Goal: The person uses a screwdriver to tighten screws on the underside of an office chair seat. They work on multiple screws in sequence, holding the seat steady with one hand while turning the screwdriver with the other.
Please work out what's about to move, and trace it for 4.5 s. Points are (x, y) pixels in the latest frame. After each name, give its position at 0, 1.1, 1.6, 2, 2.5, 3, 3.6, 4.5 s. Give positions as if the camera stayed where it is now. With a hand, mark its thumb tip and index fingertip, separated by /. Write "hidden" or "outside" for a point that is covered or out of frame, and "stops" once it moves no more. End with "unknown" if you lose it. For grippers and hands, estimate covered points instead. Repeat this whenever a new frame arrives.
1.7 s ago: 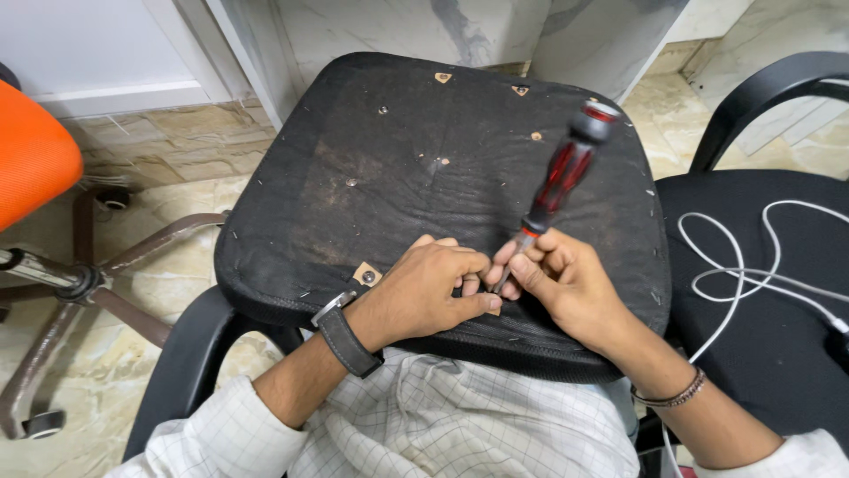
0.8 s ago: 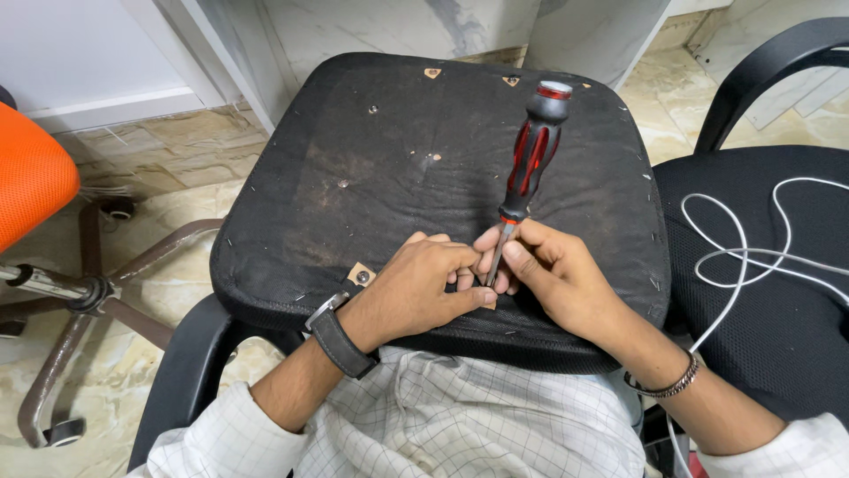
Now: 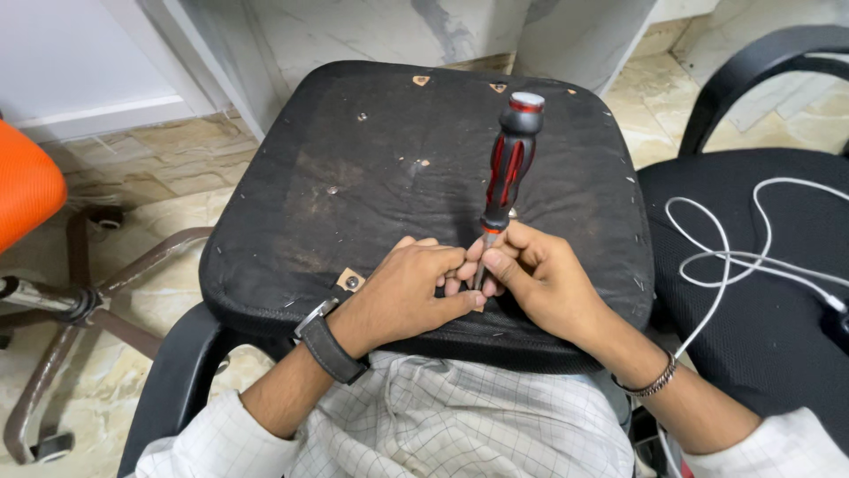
red and black screwdriver: (504, 186) (510, 193) (507, 183) (511, 184) (530, 193) (518, 184) stops
right hand: (487, 251)/(471, 251) (484, 259)/(466, 262) (500, 240)/(466, 257) (494, 251)/(467, 255) (483, 265)/(480, 265) (501, 236)/(468, 249) (506, 242)/(469, 246) (501, 251)/(472, 258)

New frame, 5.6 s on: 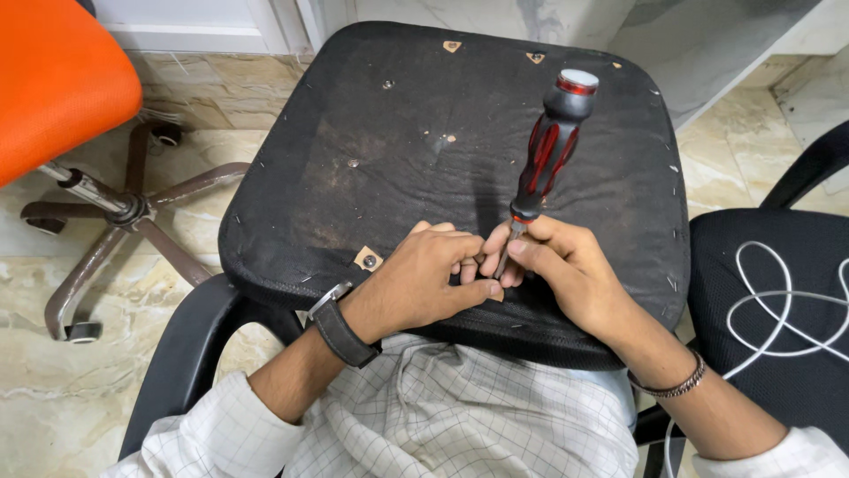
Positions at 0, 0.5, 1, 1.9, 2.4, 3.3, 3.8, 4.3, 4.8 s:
red and black screwdriver: (540, 170) (546, 169) (554, 173) (554, 174) (576, 193) (565, 186) (587, 198) (587, 194) (576, 189)

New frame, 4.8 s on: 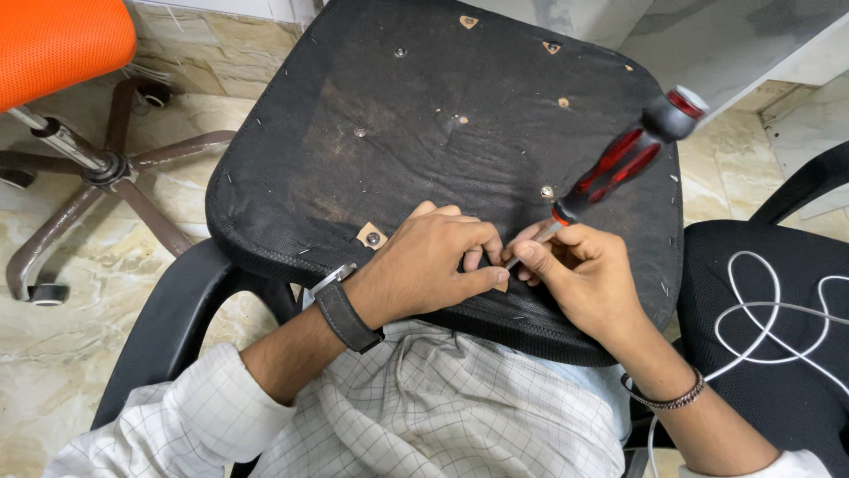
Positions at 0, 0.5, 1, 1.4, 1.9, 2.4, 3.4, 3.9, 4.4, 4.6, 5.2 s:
red and black screwdriver: (597, 182) (602, 188) (605, 190) (594, 184) (588, 178) (572, 173) (598, 188) (602, 193) (603, 186) (603, 193) (591, 183)

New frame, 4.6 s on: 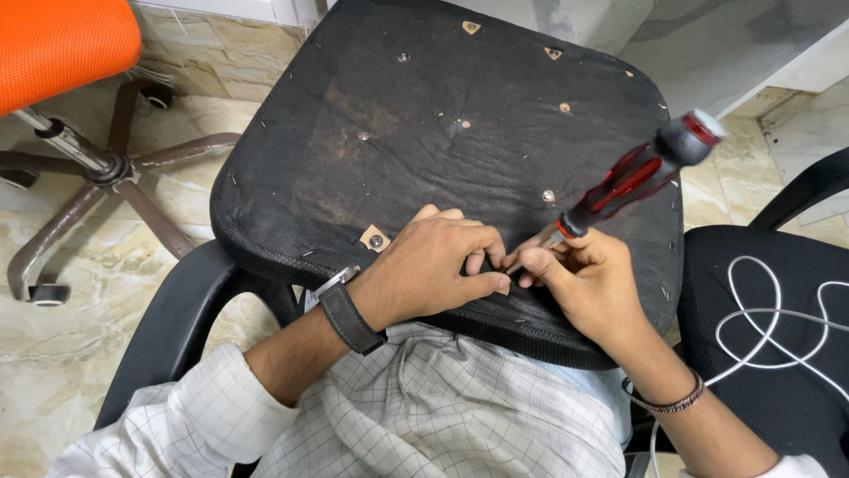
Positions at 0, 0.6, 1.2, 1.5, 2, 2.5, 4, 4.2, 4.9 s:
red and black screwdriver: (605, 195) (593, 185) (599, 197) (586, 181) (604, 192) (578, 183) (594, 199) (592, 193) (600, 188)
right hand: (528, 247)/(521, 253) (528, 249)/(512, 249) (523, 253)/(512, 247) (533, 246)/(507, 244) (524, 251)/(511, 249) (525, 251)/(512, 253) (519, 260)/(516, 256) (525, 255)/(510, 252) (528, 248)/(509, 265)

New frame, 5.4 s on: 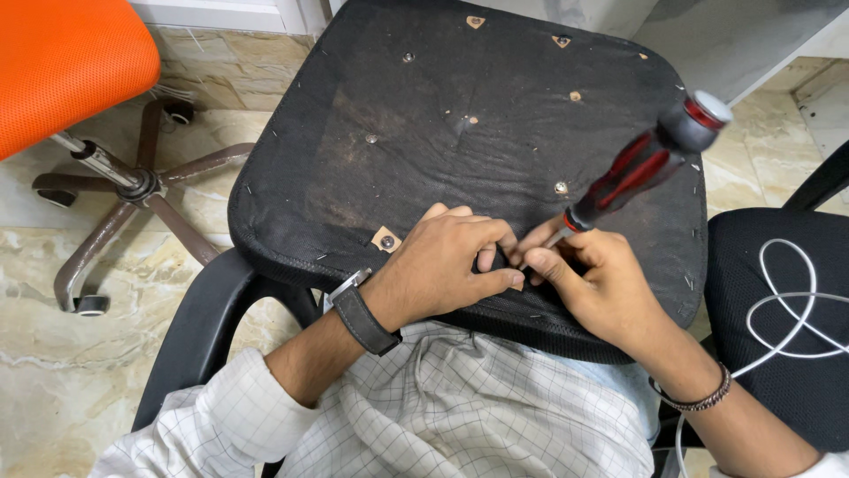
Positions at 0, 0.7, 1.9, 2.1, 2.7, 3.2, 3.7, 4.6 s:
red and black screwdriver: (612, 187) (595, 177) (605, 175) (596, 169) (609, 180) (609, 178) (625, 196) (616, 184)

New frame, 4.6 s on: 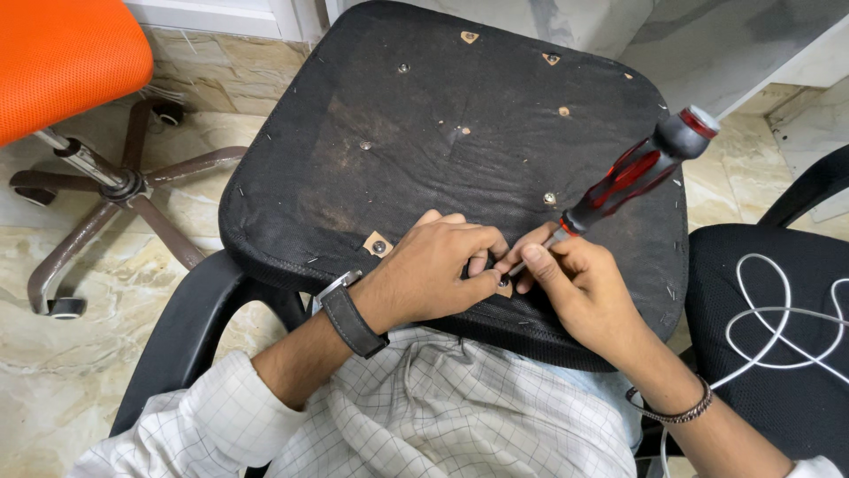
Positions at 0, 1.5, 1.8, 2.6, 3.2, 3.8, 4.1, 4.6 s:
red and black screwdriver: (605, 194) (586, 192) (591, 194) (605, 203) (614, 204) (615, 203) (609, 193) (628, 217)

